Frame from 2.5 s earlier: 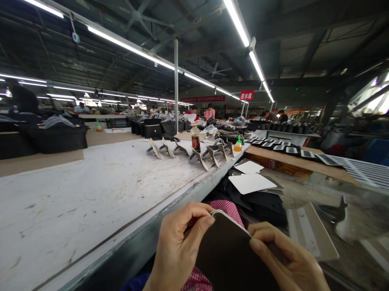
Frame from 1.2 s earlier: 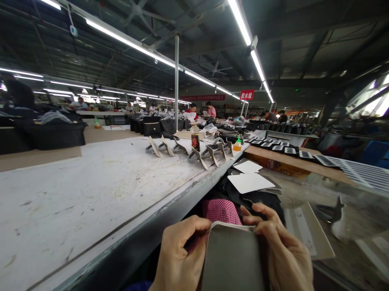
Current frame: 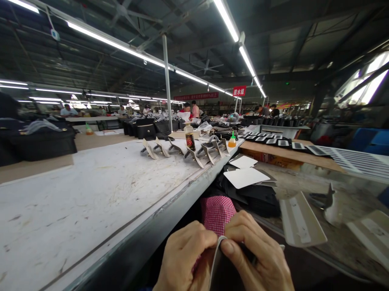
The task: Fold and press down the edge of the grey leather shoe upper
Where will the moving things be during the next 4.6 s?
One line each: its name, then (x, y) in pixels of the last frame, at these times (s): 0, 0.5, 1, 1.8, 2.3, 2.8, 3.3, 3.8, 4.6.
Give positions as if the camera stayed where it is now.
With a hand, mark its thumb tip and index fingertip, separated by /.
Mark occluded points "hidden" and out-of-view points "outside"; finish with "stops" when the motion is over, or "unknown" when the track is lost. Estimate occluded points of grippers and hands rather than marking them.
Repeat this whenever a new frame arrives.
dark grey leather panel with white backing: (230, 271) (227, 262) (213, 253) (252, 240) (249, 253) (246, 267) (215, 243) (219, 256) (220, 259)
beige panel with white strip: hidden hidden hidden (212, 228) (216, 252) (209, 253) (236, 244) (197, 243) (204, 222)
left hand: (211, 245)/(216, 260) (211, 236)/(211, 256) (193, 220)/(195, 231) (198, 213)/(200, 222) (201, 217)/(200, 218) (197, 225)/(201, 229) (205, 234)/(207, 235) (190, 222)/(205, 231) (203, 226)/(205, 239)
right hand: (222, 236)/(225, 253) (241, 226)/(226, 223) (232, 226)/(231, 210) (262, 217)/(260, 228) unknown

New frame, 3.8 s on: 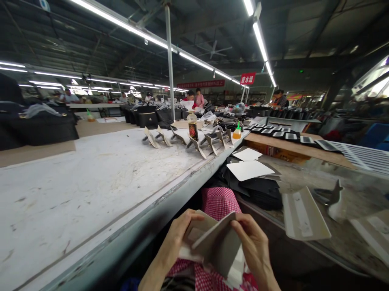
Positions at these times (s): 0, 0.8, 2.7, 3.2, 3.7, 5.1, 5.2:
beige panel with white strip: (198, 233) (206, 213) hidden hidden hidden hidden hidden
left hand: (191, 212)/(207, 222) (205, 217)/(206, 230) (202, 216)/(204, 232) (201, 213)/(202, 232) (201, 205)/(204, 195) (206, 209)/(207, 221) (215, 216)/(208, 222)
right hand: (232, 221)/(231, 223) (222, 222)/(221, 229) unknown

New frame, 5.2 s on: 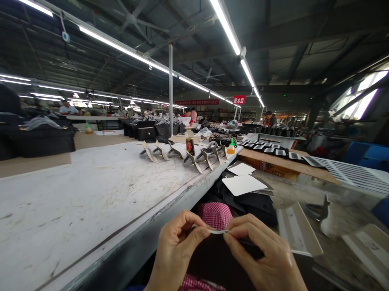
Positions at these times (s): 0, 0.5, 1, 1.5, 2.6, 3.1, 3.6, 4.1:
dark grey leather panel with white backing: (216, 260) (219, 263) (226, 249) (221, 242) (247, 266) (246, 264) (245, 268) (261, 272)
beige panel with white strip: hidden hidden (266, 226) (230, 210) (286, 222) (288, 221) (291, 223) (299, 225)
left hand: (210, 228)/(204, 234) (212, 238)/(221, 255) (216, 223)/(226, 226) (205, 217)/(213, 221) (212, 249)/(231, 242) (209, 246)/(226, 240) (213, 247)/(227, 254) (219, 240)/(239, 237)
right hand: (229, 231)/(230, 245) (221, 234)/(220, 247) (227, 226)/(219, 224) (244, 235)/(241, 216) (282, 233)/(280, 234) (282, 231)/(280, 232) (285, 234)/(283, 236) (294, 237)/(293, 240)

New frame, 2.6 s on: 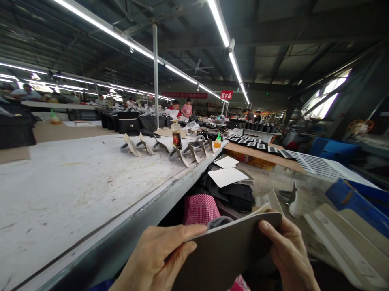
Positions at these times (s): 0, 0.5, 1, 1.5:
dark grey leather panel with white backing: (226, 252) (225, 250) (225, 254) (239, 256)
beige panel with white strip: (263, 209) (264, 207) (266, 209) (273, 210)
left hand: (192, 241)/(211, 232) (191, 238)/(207, 230) (194, 238)/(208, 243) (201, 231)/(220, 226)
right hand: (258, 219)/(257, 219) (259, 217)/(257, 217) (261, 219)/(260, 221) (268, 221)/(267, 224)

